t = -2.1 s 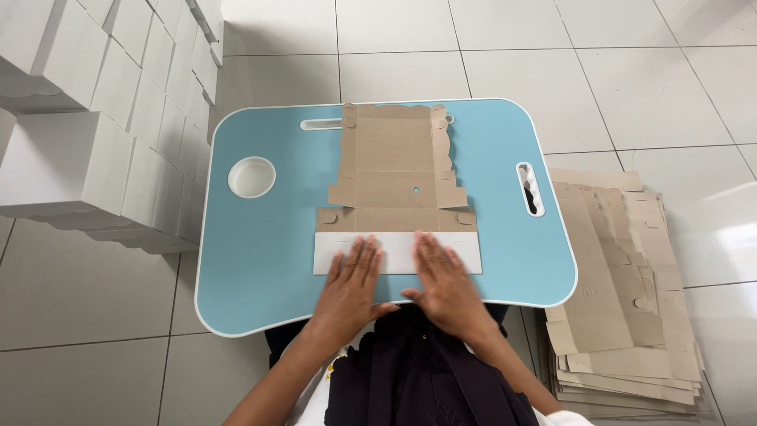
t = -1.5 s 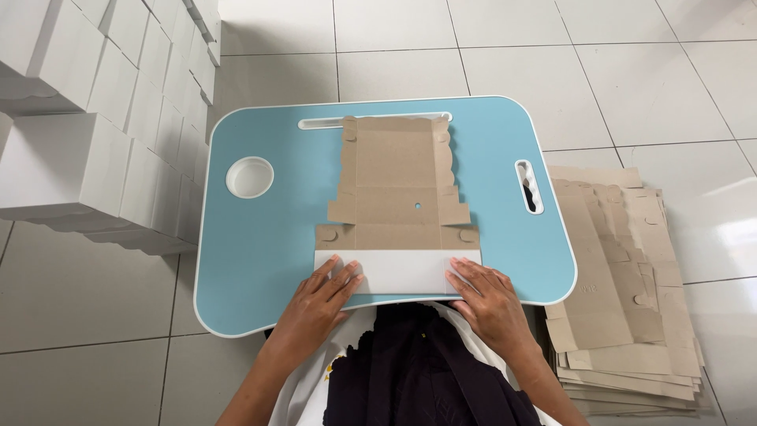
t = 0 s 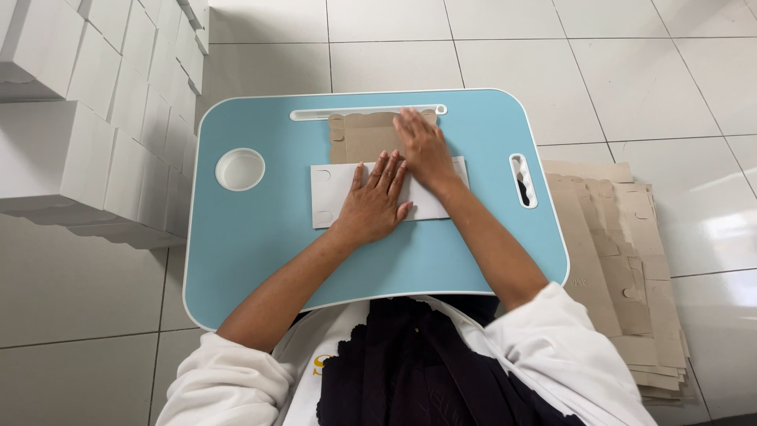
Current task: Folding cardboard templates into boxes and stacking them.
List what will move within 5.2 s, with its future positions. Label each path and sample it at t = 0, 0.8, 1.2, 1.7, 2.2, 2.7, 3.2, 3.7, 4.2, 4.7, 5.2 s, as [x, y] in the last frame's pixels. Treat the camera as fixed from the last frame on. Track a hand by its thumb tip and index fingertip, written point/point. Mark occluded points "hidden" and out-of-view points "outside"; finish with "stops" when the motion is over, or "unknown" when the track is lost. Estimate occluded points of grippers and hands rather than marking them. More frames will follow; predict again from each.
left hand: [409, 201]/[405, 167] [395, 174]/[383, 137] [380, 164]/[368, 133] [402, 164]/[400, 133] [358, 156]/[352, 128] [354, 155]/[344, 131] [347, 154]/[334, 128] [357, 158]/[334, 129] [357, 159]/[334, 130] [357, 156]/[337, 120] [337, 227]/[345, 229]
right hand: [404, 135]/[392, 120] [388, 132]/[403, 139] [368, 146]/[372, 128] [413, 146]/[415, 125] [413, 147]/[413, 126] [364, 152]/[364, 130] [377, 149]/[385, 126] [407, 152]/[417, 128] [375, 179]/[369, 161] [388, 164]/[413, 159] [428, 231]/[425, 226]

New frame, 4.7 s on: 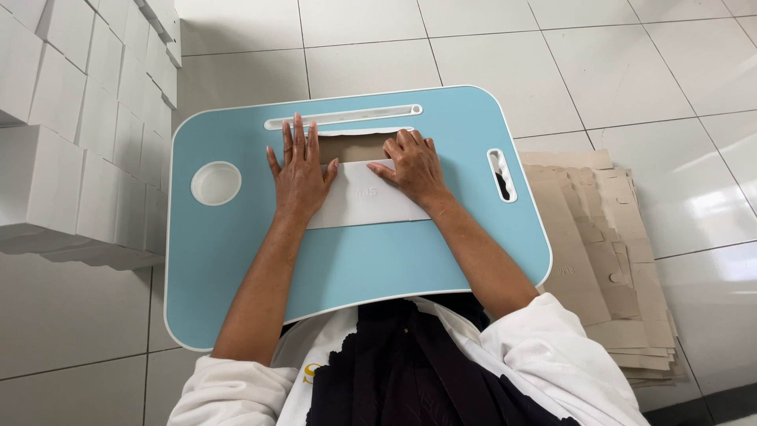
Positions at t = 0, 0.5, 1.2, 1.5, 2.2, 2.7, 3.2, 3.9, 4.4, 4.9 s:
brown and white cardboard box template: [364, 176] [361, 183] [370, 198] [371, 200] [369, 201] [363, 205] [365, 199] [361, 197] stops
left hand: [335, 160]/[313, 124] [318, 234]/[325, 235] [325, 278]/[314, 235] [315, 287]/[312, 244] [308, 281]/[308, 257] [313, 298]/[318, 297] [335, 273]/[300, 236] [401, 304]/[404, 256] [400, 308]/[405, 259] [272, 242]/[262, 209]
right hand: [368, 166]/[392, 158] [410, 231]/[407, 226] [441, 260]/[441, 222] [440, 263]/[434, 222] [442, 264]/[433, 225] [453, 262]/[448, 269] [404, 271]/[398, 253] [464, 191]/[460, 173] [394, 192]/[390, 163] [383, 205]/[388, 169]

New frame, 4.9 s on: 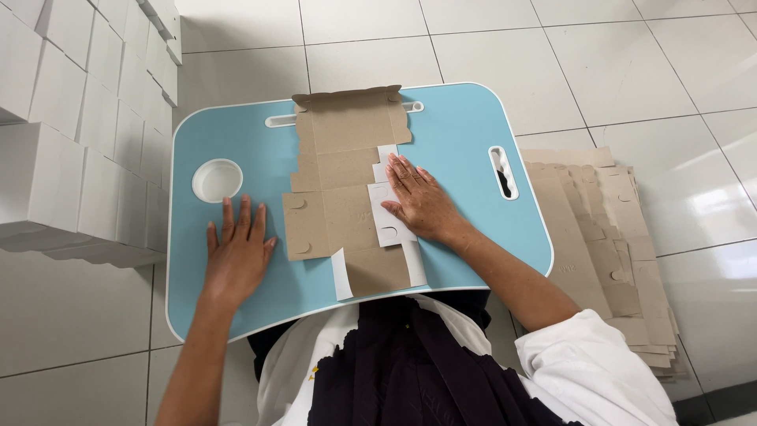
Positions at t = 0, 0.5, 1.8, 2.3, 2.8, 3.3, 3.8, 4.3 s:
brown and white cardboard box template: [355, 194] [362, 193] [367, 215] stops
left hand: [270, 241]/[260, 208] [349, 199]/[344, 167] [386, 202]/[388, 170] [378, 187]/[381, 162] [288, 116]/[293, 102] [346, 133]/[331, 108] [336, 199]/[331, 167] [322, 233]/[321, 196]
right hand: [382, 204]/[388, 168] [381, 205]/[387, 168] [414, 122]/[413, 102] [373, 139]/[381, 112] [370, 139]/[377, 112] [364, 142]/[380, 112] [396, 205]/[392, 172] [416, 224]/[405, 184]

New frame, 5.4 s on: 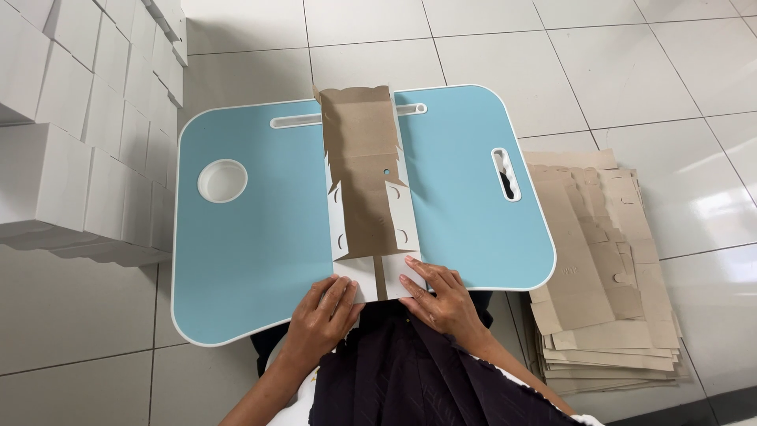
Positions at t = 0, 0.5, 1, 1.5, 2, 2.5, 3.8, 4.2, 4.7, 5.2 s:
brown and white cardboard box template: [368, 195] [362, 193] [360, 190] [363, 187] [360, 187] [353, 182] [370, 188] [367, 183] stops
left hand: [356, 301]/[353, 285] [349, 260]/[350, 244] [334, 249]/[328, 257] [324, 235]/[323, 235] [415, 264]/[407, 246] [396, 250]/[397, 233] [346, 242]/[348, 214] [345, 249]/[334, 219] [347, 247]/[325, 216] [361, 247]/[340, 217]
right hand: [402, 298]/[401, 277] [397, 261]/[384, 252] [418, 228]/[425, 230] [414, 215]/[430, 240] [409, 218]/[423, 243] [414, 235]/[408, 224] [432, 213]/[431, 203] [354, 277]/[360, 256] [374, 259]/[372, 247] [369, 265]/[364, 253]

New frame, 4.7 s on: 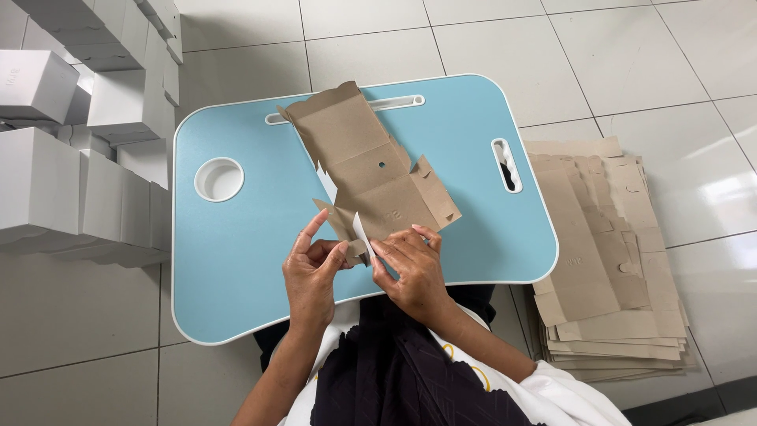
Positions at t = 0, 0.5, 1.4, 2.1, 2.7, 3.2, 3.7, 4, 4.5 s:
brown and white cardboard box template: [365, 178] [365, 177] [363, 179] [358, 142] [360, 146] [355, 144] [370, 151] [364, 154] [378, 166]
left hand: [344, 243]/[322, 212] [358, 243]/[336, 213] [381, 144]/[387, 128] [392, 156]/[401, 127] [393, 160]/[399, 129] [395, 163]/[403, 132] [414, 183]/[427, 146] [337, 150]/[345, 113] [348, 179]/[329, 157]
right hand: [371, 255]/[369, 243] [366, 261]/[360, 249] [403, 172]/[418, 190] [420, 150]/[412, 155] [419, 153]/[411, 159] [416, 152]/[409, 155] [410, 157]/[415, 157] [408, 161]/[412, 153] [372, 159]/[368, 153]

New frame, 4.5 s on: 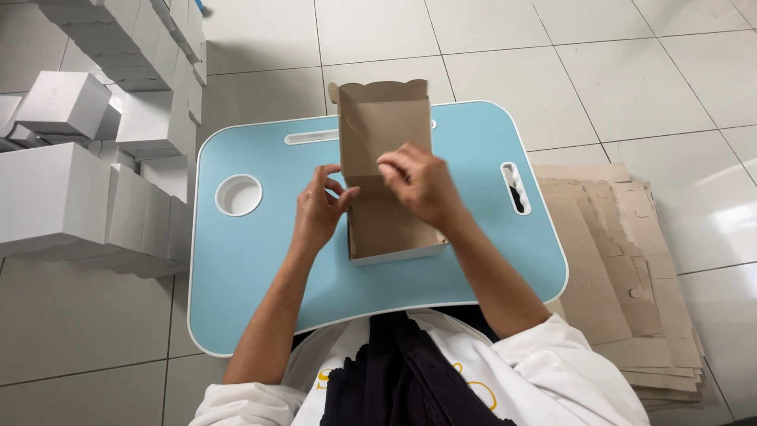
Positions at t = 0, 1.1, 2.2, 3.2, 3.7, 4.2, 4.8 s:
brown and white cardboard box template: [388, 178] [393, 170] [392, 169] [388, 168] [376, 177] [379, 177] [382, 192]
left hand: [359, 190]/[341, 169] [355, 196]/[341, 187] [359, 199]/[346, 192] [342, 191]/[339, 185] [344, 196]/[328, 164] [348, 204]/[345, 174] [337, 198]/[340, 186]
right hand: [382, 170]/[378, 165] [369, 200]/[361, 195] [366, 200]/[366, 198] [363, 210]/[353, 193] [376, 213]/[355, 208] [412, 146]/[405, 141] [404, 167]/[408, 166]

